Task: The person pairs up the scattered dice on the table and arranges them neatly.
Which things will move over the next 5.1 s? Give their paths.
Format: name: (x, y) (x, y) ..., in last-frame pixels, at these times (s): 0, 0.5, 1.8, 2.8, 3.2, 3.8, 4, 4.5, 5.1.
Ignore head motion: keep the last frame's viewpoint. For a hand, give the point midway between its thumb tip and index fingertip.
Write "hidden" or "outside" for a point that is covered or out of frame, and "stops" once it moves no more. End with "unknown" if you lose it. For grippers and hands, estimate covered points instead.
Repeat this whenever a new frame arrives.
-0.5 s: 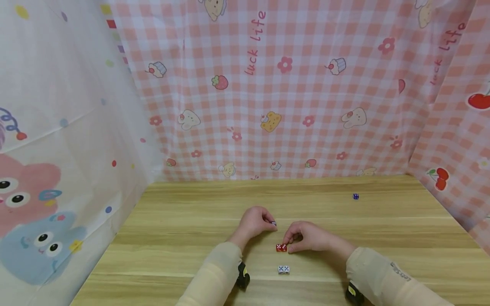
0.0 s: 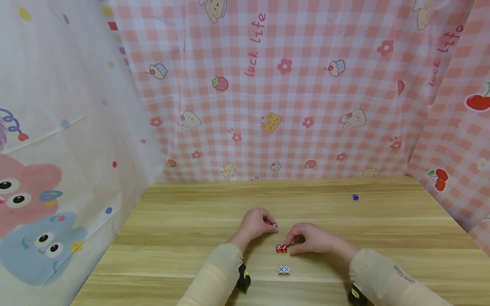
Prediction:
right hand: (285, 244) (286, 245) (318, 219) (355, 195) (353, 194) (350, 195) stops

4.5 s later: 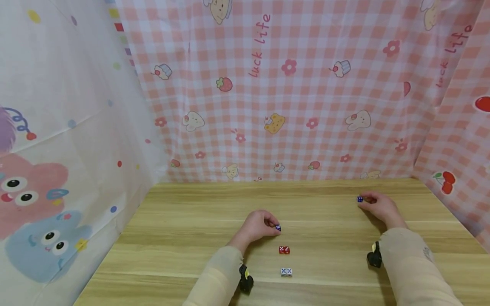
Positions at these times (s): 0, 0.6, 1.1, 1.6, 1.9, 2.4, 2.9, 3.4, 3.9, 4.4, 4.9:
blue die: (360, 199) (359, 200) (358, 200) (352, 202) (343, 205) (328, 210) (316, 216) (304, 222) (293, 227) (287, 228) (284, 229)
right hand: (353, 198) (353, 199) (353, 201) (347, 202) (338, 204) (323, 209) (312, 214) (300, 220) (291, 224) (285, 226) (283, 225)

